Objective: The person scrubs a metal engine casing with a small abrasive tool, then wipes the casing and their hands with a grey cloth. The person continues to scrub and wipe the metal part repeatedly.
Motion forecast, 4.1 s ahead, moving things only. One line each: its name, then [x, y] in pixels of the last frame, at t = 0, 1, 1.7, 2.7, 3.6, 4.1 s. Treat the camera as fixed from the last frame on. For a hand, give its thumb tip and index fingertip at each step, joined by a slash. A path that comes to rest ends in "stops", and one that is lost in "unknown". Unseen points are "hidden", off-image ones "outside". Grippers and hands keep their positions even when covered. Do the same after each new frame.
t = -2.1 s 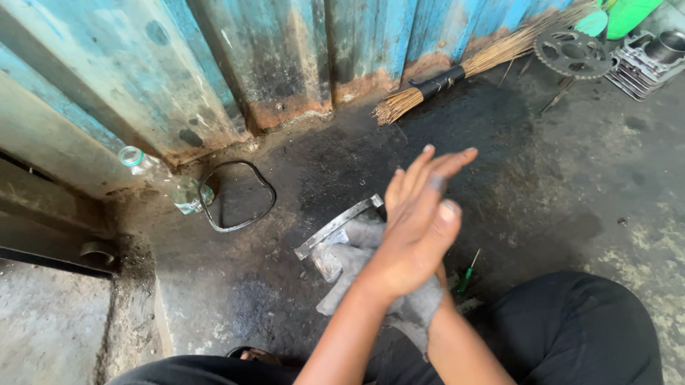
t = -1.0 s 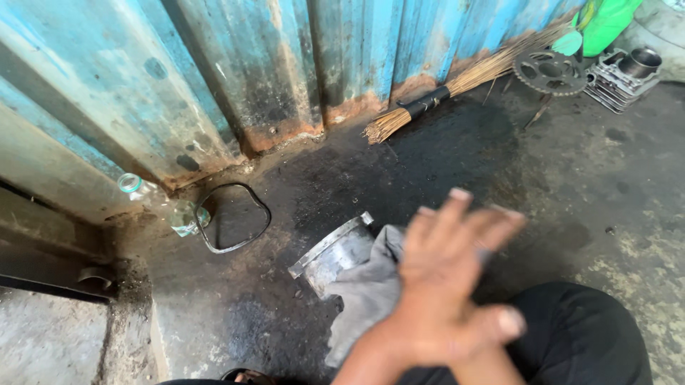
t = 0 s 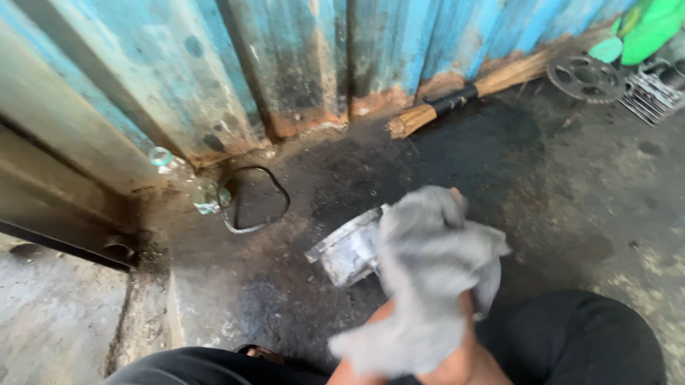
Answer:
grey cloth glove rag: [426, 278] [392, 268] [514, 273] [478, 265] [501, 231] [490, 224]
left hand: [427, 273]/[453, 243] [432, 241]/[414, 184] [465, 294]/[456, 211] [470, 277]/[461, 209] [510, 311]/[473, 264] [490, 279]/[486, 243]
right hand: [407, 274]/[402, 245] [400, 261]/[404, 230] [554, 235]/[520, 225] [475, 242]/[452, 230] [500, 210]/[483, 207] [516, 211]/[498, 206]

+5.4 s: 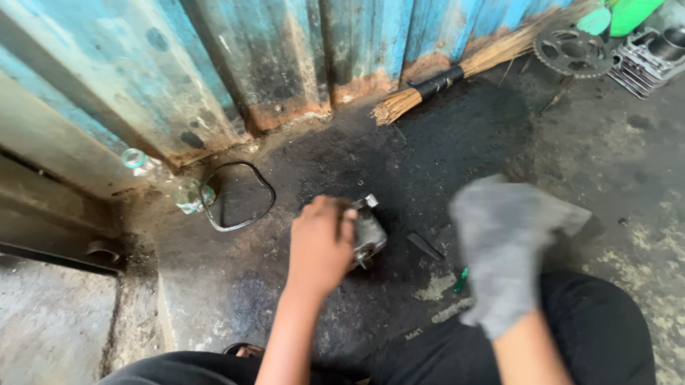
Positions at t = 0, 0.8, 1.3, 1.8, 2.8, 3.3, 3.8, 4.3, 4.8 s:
metal engine casing: [362, 233] [380, 246] [380, 253] [385, 253] [387, 225] [383, 224] [375, 219] [378, 218] [388, 224]
grey cloth glove rag: [505, 246] [488, 238] [519, 236] [506, 237] [378, 263] [390, 260] [400, 245] [398, 227] [407, 241]
left hand: [352, 211]/[349, 207] [397, 301]/[395, 290] [334, 249]/[322, 253] [341, 255]/[333, 252] [355, 241]/[348, 230] [359, 238]/[346, 232] [370, 241]/[358, 242] [376, 249]/[366, 245] [375, 249]/[363, 248]
right hand: [476, 217]/[463, 210] [488, 198]/[477, 189] [516, 196]/[506, 183] [505, 190]/[496, 179] [349, 271]/[346, 259] [387, 290]/[379, 282] [398, 272]/[384, 258] [406, 223]/[389, 208] [445, 207]/[437, 200]

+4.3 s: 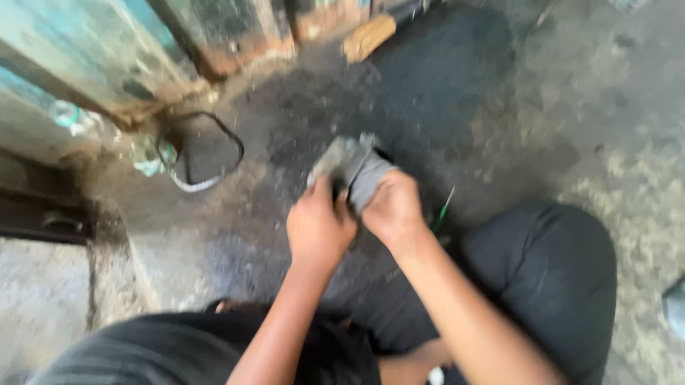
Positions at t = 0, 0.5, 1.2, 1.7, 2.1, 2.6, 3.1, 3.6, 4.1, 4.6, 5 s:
metal engine casing: [341, 166] [352, 171] [316, 124] [301, 157] [312, 163] [294, 154] [282, 133] [301, 168] [320, 162] [336, 156] [369, 153]
grey cloth glove rag: [369, 176] [385, 193] [335, 139] [350, 158] [510, 142] [488, 149] [491, 150] [479, 152] [472, 156] [453, 164] [370, 213]
left hand: [344, 199]/[333, 196] [344, 200]/[331, 200] [338, 206]/[330, 207] [324, 205]/[326, 211] [325, 209]/[327, 214] [272, 188]/[279, 193] [279, 173]/[274, 143] [311, 234]/[318, 219] [373, 189]/[374, 180] [281, 128]/[272, 128] [304, 172]/[297, 164]
right hand: [376, 171]/[359, 157] [422, 155]/[413, 149] [314, 176]/[317, 180] [386, 156]/[374, 137] [558, 130]/[530, 107] [534, 132]/[515, 114] [526, 131]/[511, 120] [516, 127]/[500, 117] [510, 130]/[494, 123] [468, 147]/[454, 143] [414, 153]/[390, 146]

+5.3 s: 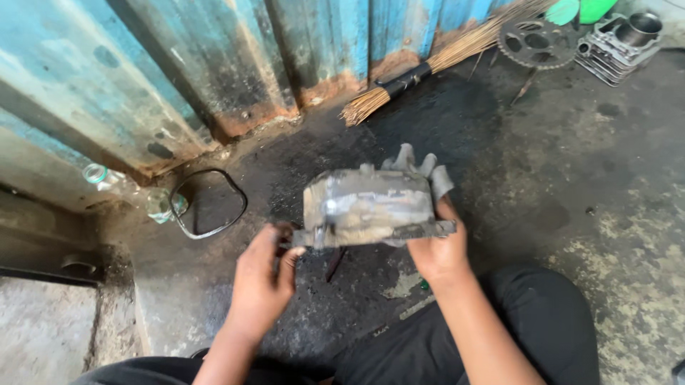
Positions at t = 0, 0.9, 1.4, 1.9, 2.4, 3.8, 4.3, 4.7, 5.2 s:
metal engine casing: [371, 207] [367, 223] [360, 227] [340, 216] [312, 236] [313, 230] [317, 229] [316, 226] [317, 222]
grey cloth glove rag: [426, 173] [426, 160] [427, 165] [403, 223] [360, 242] [362, 232] [342, 284] stops
small dark abrasive tool: [336, 263] hidden hidden hidden hidden hidden hidden hidden [317, 198]
left hand: [301, 249]/[290, 230] [325, 261]/[329, 263] [332, 269]/[344, 267] [279, 250]/[290, 268] [254, 242]/[258, 263] [296, 221]/[297, 227] [304, 209]/[305, 210] [302, 211]/[303, 213] [316, 219]/[317, 215]
right hand: [443, 183]/[417, 163] [435, 176]/[423, 149] [432, 181]/[416, 156] [399, 200]/[393, 176] [361, 226]/[360, 209] [387, 207]/[380, 202] [354, 278]/[332, 260] [355, 277]/[347, 260] [335, 209]/[340, 206]

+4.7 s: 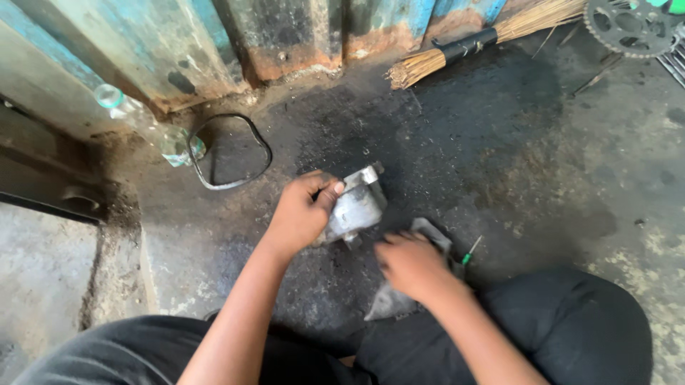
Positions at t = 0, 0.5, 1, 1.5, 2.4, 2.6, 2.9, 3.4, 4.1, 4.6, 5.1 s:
small dark abrasive tool: hidden [385, 188] [382, 203] [389, 210] [375, 214] [389, 215] [385, 218] [390, 206] [401, 200] [383, 197] [375, 190]
left hand: [339, 188]/[339, 190] [358, 200]/[357, 195] [356, 195]/[358, 192] [355, 194]/[357, 193] [353, 197]/[357, 196] [355, 196]/[357, 198] [356, 196]/[359, 194] [357, 193]/[359, 192] [361, 198]/[361, 197] [350, 191]/[351, 193] [348, 188]/[348, 191]
right hand: [383, 264]/[376, 245] [382, 192]/[388, 189] [380, 203]/[386, 208] [381, 194]/[387, 199] [378, 201]/[385, 208] [378, 204]/[385, 207] [380, 194]/[386, 200] [383, 188]/[391, 197] [390, 186]/[397, 191] [386, 208]/[386, 191] [376, 211]/[371, 191]

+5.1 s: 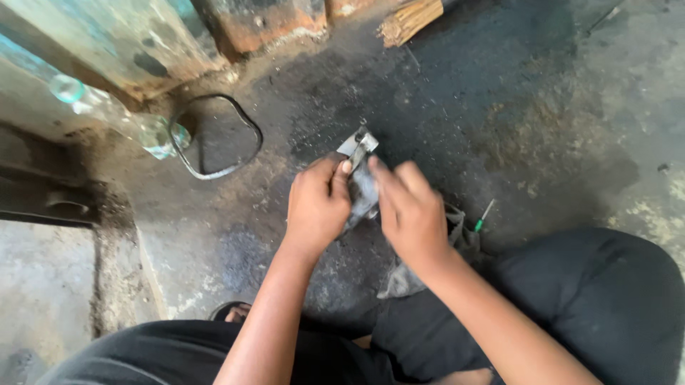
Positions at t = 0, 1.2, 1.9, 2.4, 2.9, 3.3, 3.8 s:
small dark abrasive tool: [376, 166] [406, 177] [392, 209] [404, 175] [405, 170] [383, 160] [384, 161]
left hand: [345, 166]/[345, 169] [392, 179]/[381, 188] [364, 177]/[360, 185] [344, 149]/[337, 185] [359, 157]/[347, 188] [363, 159]/[350, 186] [365, 159]/[351, 190]
right hand: [378, 190]/[371, 168] [411, 177]/[406, 152] [405, 207]/[393, 185] [383, 173]/[388, 180] [383, 172]/[388, 186] [386, 164]/[391, 177] [389, 164]/[396, 178]

